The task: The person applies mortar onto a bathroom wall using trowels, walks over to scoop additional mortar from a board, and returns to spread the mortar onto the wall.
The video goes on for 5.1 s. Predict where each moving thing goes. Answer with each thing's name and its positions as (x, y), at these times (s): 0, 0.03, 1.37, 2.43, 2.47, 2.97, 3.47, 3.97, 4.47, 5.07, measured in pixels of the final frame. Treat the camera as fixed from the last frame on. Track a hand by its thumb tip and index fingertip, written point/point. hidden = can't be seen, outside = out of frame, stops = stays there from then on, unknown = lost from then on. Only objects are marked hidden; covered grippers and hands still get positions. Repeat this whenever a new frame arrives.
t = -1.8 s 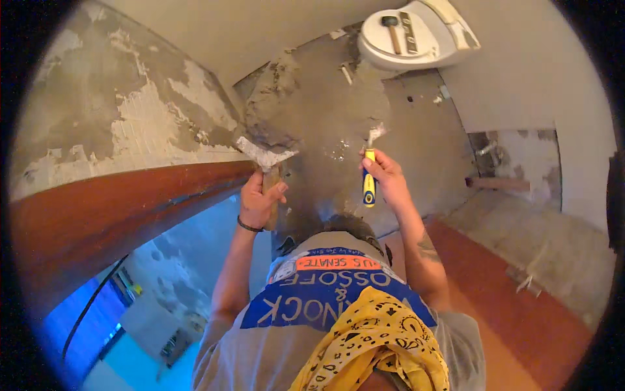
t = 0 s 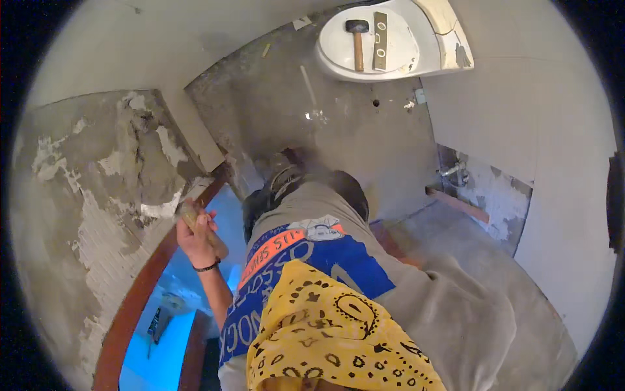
wide taping knife with wooden handle: (166, 200) (166, 201) (154, 225) (147, 224) (147, 224) (149, 223) (148, 223) (159, 216) (168, 200) (218, 164)
pointed trowel with blue and yellow handle: hidden hidden (339, 143) (313, 107) (313, 107) (312, 108) (313, 109) (288, 109) (297, 110) (272, 108)
left hand: (204, 214)/(195, 200) (203, 214)/(193, 200) (198, 234)/(183, 216) (191, 233)/(177, 216) (191, 234)/(178, 216) (191, 235)/(179, 217) (191, 233)/(180, 217) (194, 227)/(182, 211) (188, 207)/(184, 201) (231, 170)/(228, 167)
right hand: (352, 195)/(352, 197) (352, 195)/(352, 197) (327, 160)/(334, 152) (301, 129)/(315, 118) (301, 129)/(314, 118) (299, 130)/(313, 120) (300, 130)/(314, 120) (286, 134)/(293, 122) (293, 132)/(303, 124) (279, 119)/(281, 113)

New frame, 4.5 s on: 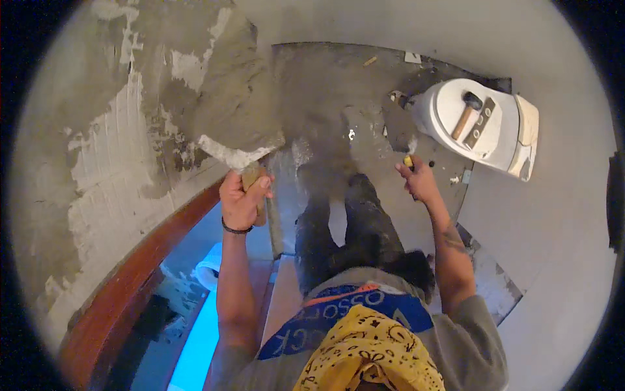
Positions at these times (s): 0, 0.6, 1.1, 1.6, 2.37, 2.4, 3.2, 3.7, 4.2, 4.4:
wide taping knife with wooden handle: (238, 150) (277, 137) (285, 128) (273, 131) (252, 118) (254, 118) (272, 118) (260, 133) (259, 159) (261, 164)
pointed trowel with blue and yellow handle: (409, 145) (358, 118) (339, 93) (331, 100) (243, 65) (240, 63) (297, 59) (271, 116) hidden hidden
left hand: (263, 174)/(259, 163) (288, 151)/(286, 147) (290, 144)/(289, 141) (283, 147)/(282, 145) (267, 135)/(265, 134) (269, 135)/(267, 135) (283, 136)/(282, 133) (279, 150)/(276, 143) (276, 190)/(273, 187) (280, 201)/(278, 195)
right hand: (397, 162)/(404, 159) (359, 132)/(363, 128) (340, 108)/(341, 101) (334, 107)/(332, 99) (266, 65)/(262, 57) (264, 63)/(259, 54) (307, 66)/(310, 64) (272, 117)/(272, 127) (251, 145)/(245, 145) (242, 153)/(238, 151)

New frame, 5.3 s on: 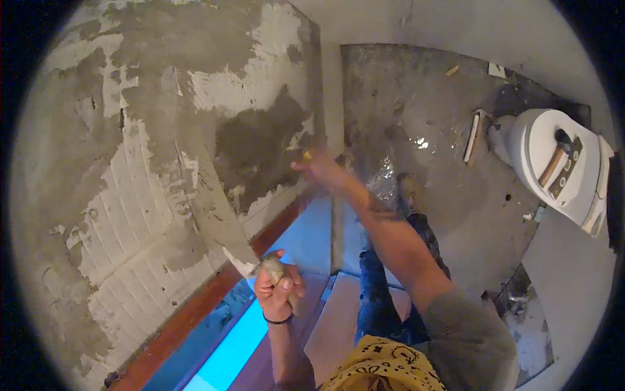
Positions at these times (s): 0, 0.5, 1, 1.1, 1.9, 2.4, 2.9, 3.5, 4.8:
wide taping knife with wooden handle: (234, 252) (218, 270) (235, 250) (242, 237) (247, 226) (236, 247) (239, 251) (258, 230) (310, 149)
pointed trowel with blue and yellow handle: (295, 149) (293, 205) (297, 215) (337, 182) (293, 189) (283, 196) (292, 196) (283, 149) (307, 136)
left hand: (287, 278)/(279, 250) (273, 299)/(263, 266) (282, 272)/(276, 249) (291, 262)/(284, 239) (292, 257)/(286, 232) (288, 268)/(280, 243) (294, 264)/(283, 241) (292, 265)/(290, 262) (323, 205)/(312, 185)
right hand: (294, 160)/(299, 165) (298, 221)/(300, 213) (307, 220)/(312, 220) (327, 195)/(328, 193) (287, 208)/(291, 202) (293, 209)/(299, 215) (306, 199)/(309, 203) (280, 168)/(283, 168) (302, 134)/(315, 146)

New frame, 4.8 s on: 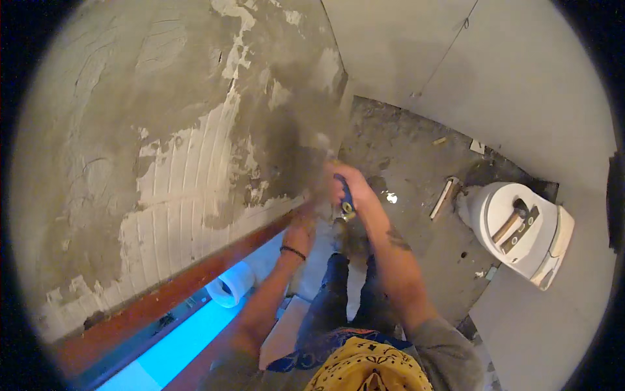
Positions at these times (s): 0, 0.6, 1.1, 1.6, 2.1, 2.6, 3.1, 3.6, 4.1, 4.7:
wide taping knife with wooden handle: (314, 176) (321, 225) (322, 227) (323, 237) (316, 223) (323, 232) (322, 229) (341, 200) (363, 194) (362, 194)
pointed trowel with blue and yellow handle: (332, 164) (310, 165) (260, 210) (249, 231) (245, 224) (299, 136) (298, 130) (383, 192) (396, 206) (390, 206)
left hand: (313, 225)/(308, 206) (324, 249)/(318, 236) (319, 258)/(316, 248) (322, 259)/(319, 254) (313, 265)/(313, 257) (326, 263)/(320, 254) (322, 255)/(320, 247) (339, 217)/(337, 208) (357, 207)/(350, 198) (352, 206)/(347, 196)
right hand: (329, 162)/(335, 173) (305, 177)/(308, 176) (275, 221)/(280, 209) (260, 243)/(268, 232) (257, 238)/(263, 234) (297, 161)/(302, 169) (299, 153)/(305, 160) (386, 200)/(387, 195) (399, 214)/(400, 213) (392, 209)/(393, 210)

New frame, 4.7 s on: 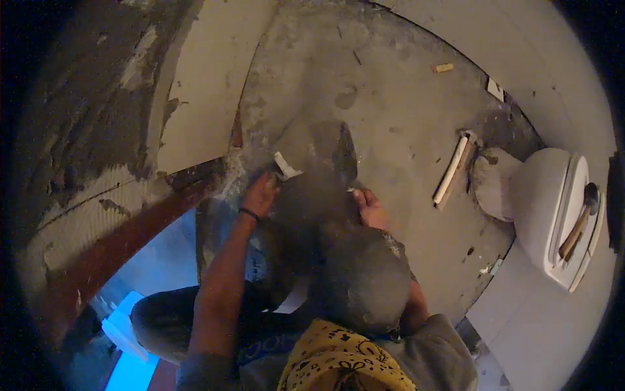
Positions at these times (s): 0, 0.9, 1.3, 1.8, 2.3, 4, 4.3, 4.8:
wide taping knife with wooden handle: (292, 163) (272, 176) (299, 173) (299, 173) (300, 168) (298, 97) (302, 93) (320, 79)
pointed trowel with blue and yellow handle: (350, 183) (335, 160) (383, 123) (364, 129) (345, 163) (404, 92) (378, 118) (379, 122)
left hand: (274, 187)/(264, 169) (271, 199)/(256, 182) (291, 198)/(275, 182) (296, 198)/(280, 182) (296, 198)/(280, 183) (287, 145)/(288, 135) (292, 141)/(290, 135) (309, 117)/(290, 87)
right hand: (355, 189)/(356, 189) (360, 162)/(365, 162) (387, 136)/(391, 135) (374, 157)/(374, 143) (343, 189)/(343, 177) (418, 125)/(409, 118) (397, 136)/(396, 139) (403, 149)/(383, 146)

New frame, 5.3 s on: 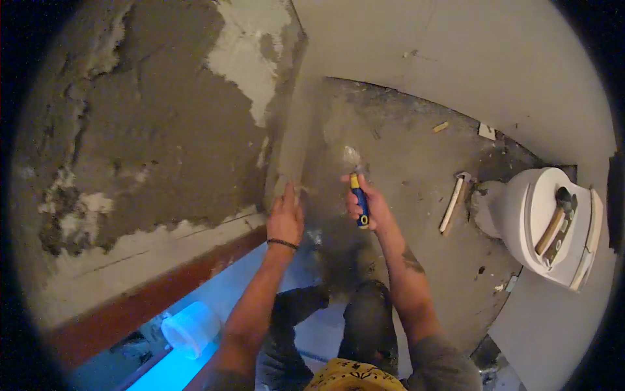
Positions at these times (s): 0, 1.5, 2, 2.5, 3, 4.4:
wide taping knife with wooden handle: (293, 176) (291, 280) (287, 283) (270, 292) (278, 284) hidden
pointed trowel with blue and yellow handle: (352, 158) (191, 149) (281, 103) (160, 92) (161, 48) (253, 234)
left hand: (301, 206)/(291, 183) (294, 317)/(282, 299) (291, 319)/(279, 304) (291, 322)/(278, 306) (288, 319)/(278, 303) (286, 326)/(277, 311)
right hand: (363, 173)/(344, 176) (200, 172)/(226, 160) (288, 112)/(285, 127) (182, 118)/(209, 109) (177, 70)/(205, 71) (238, 251)/(243, 240)

